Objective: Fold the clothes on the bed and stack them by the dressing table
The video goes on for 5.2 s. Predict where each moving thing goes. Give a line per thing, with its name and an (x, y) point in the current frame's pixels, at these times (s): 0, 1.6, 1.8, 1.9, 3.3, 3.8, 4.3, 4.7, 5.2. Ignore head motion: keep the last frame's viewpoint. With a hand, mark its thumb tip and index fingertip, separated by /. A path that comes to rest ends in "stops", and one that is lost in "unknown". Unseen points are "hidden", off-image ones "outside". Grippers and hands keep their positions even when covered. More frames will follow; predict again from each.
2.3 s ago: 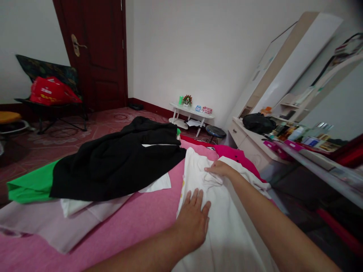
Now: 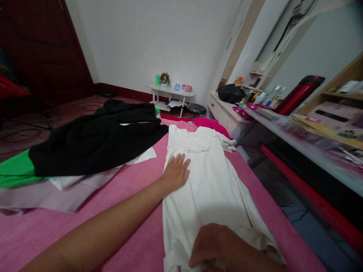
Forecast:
white T-shirt with yellow and pink lettering: (207, 189) (196, 162) (197, 162) (195, 163) (198, 178) (193, 176) (191, 174) (193, 168) (192, 165)
left hand: (189, 171)/(190, 160) (200, 189)/(206, 186) (199, 190)/(207, 187) (198, 190)/(208, 191) (202, 133)/(200, 133) (199, 123)/(199, 122) (182, 137)/(183, 138) (180, 146)/(187, 137) (178, 146)/(178, 127)
right hand: outside/(189, 260) (237, 133)/(234, 134) (234, 126)/(234, 127) (215, 124)/(218, 118) unknown

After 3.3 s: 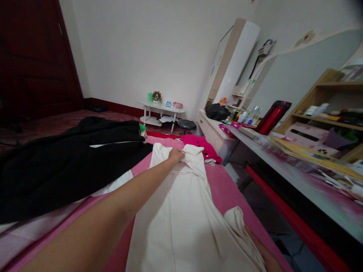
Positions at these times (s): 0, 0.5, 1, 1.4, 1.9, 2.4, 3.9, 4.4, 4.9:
white T-shirt with yellow and pink lettering: (181, 208) (175, 206) (173, 203) (174, 196) (175, 191) (169, 194) (173, 223) (167, 216) (172, 215)
left hand: (186, 153)/(185, 152) (182, 143)/(183, 141) (165, 159)/(166, 158) (162, 168)/(170, 158) (159, 169)/(160, 148) (159, 164)/(155, 149) (126, 243)/(152, 236) outside (148, 189)/(149, 195)

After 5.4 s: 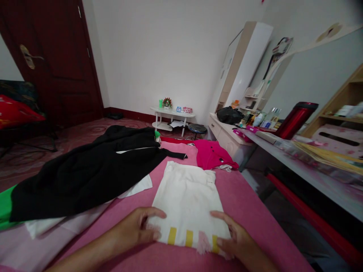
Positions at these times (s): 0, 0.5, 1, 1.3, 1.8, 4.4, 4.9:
white T-shirt with yellow and pink lettering: (187, 206) (187, 209) (187, 209) (186, 209) (187, 210) (214, 139) (191, 202)
left hand: (161, 232)/(164, 216) (160, 184)/(161, 177) (170, 169)/(170, 168) (169, 166)/(169, 167) (168, 166)/(167, 168) (182, 135)/(179, 114) (157, 197)/(160, 191)
right hand: (218, 237)/(214, 215) (222, 202)/(223, 200) (213, 183)/(213, 180) (214, 174)/(213, 175) (210, 178)/(209, 180) (240, 148)/(245, 141) (230, 195)/(228, 197)

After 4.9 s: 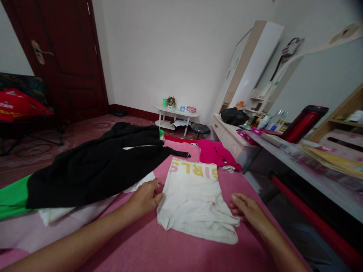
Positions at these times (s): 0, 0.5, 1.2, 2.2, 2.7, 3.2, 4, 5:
white T-shirt with yellow and pink lettering: (195, 200) (193, 185) (205, 150) (212, 146) (214, 151) stops
black long-sleeved top: (105, 166) (105, 166) (105, 166) (105, 166) (105, 166) (105, 166) hidden (177, 210)
left hand: (161, 194)/(164, 188) (199, 229)/(211, 216) (181, 187)/(186, 189) (181, 188)/(187, 190) (180, 189)/(186, 190) (175, 202)/(183, 197) unknown
right hand: (233, 196)/(231, 198) (197, 183)/(197, 178) (214, 147)/(212, 148) (218, 150)/(217, 151) (199, 164)/(206, 157) (189, 178)/(193, 170) (190, 178)/(193, 170) (207, 169)/(209, 159)

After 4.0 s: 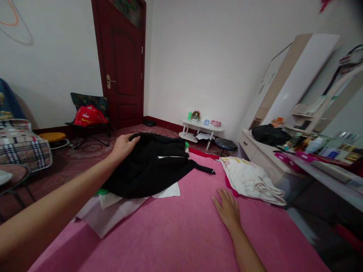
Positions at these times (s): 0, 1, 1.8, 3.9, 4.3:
black long-sleeved top: hidden (203, 229) (227, 200) hidden (212, 204)
right hand: (215, 198)/(218, 190) (237, 192)/(239, 181) (315, 196)/(318, 202) unknown

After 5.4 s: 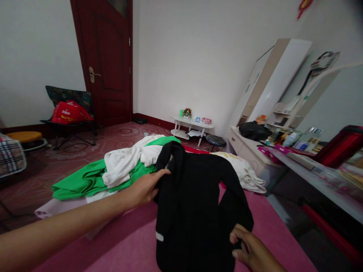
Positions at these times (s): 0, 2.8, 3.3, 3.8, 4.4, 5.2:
black long-sleeved top: (196, 204) hidden (196, 212) (191, 204) (191, 205) (188, 210)

